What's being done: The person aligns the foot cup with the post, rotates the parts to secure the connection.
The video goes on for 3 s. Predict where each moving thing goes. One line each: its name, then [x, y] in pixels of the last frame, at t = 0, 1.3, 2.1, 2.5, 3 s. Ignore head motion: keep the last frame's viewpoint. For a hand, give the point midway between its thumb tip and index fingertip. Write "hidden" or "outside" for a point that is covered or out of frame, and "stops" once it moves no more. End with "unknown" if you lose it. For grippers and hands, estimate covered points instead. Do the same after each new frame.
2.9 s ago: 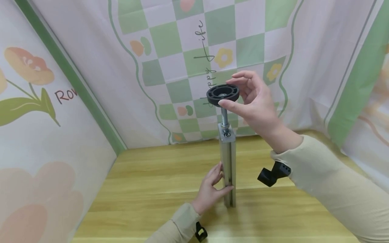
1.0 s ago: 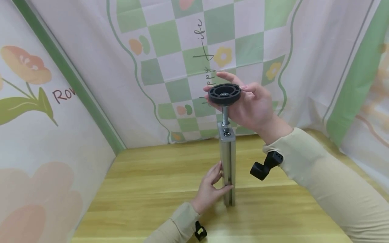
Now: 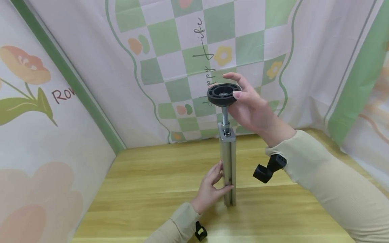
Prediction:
right hand: [236, 84] [231, 89] [227, 89] [238, 79] [237, 75]

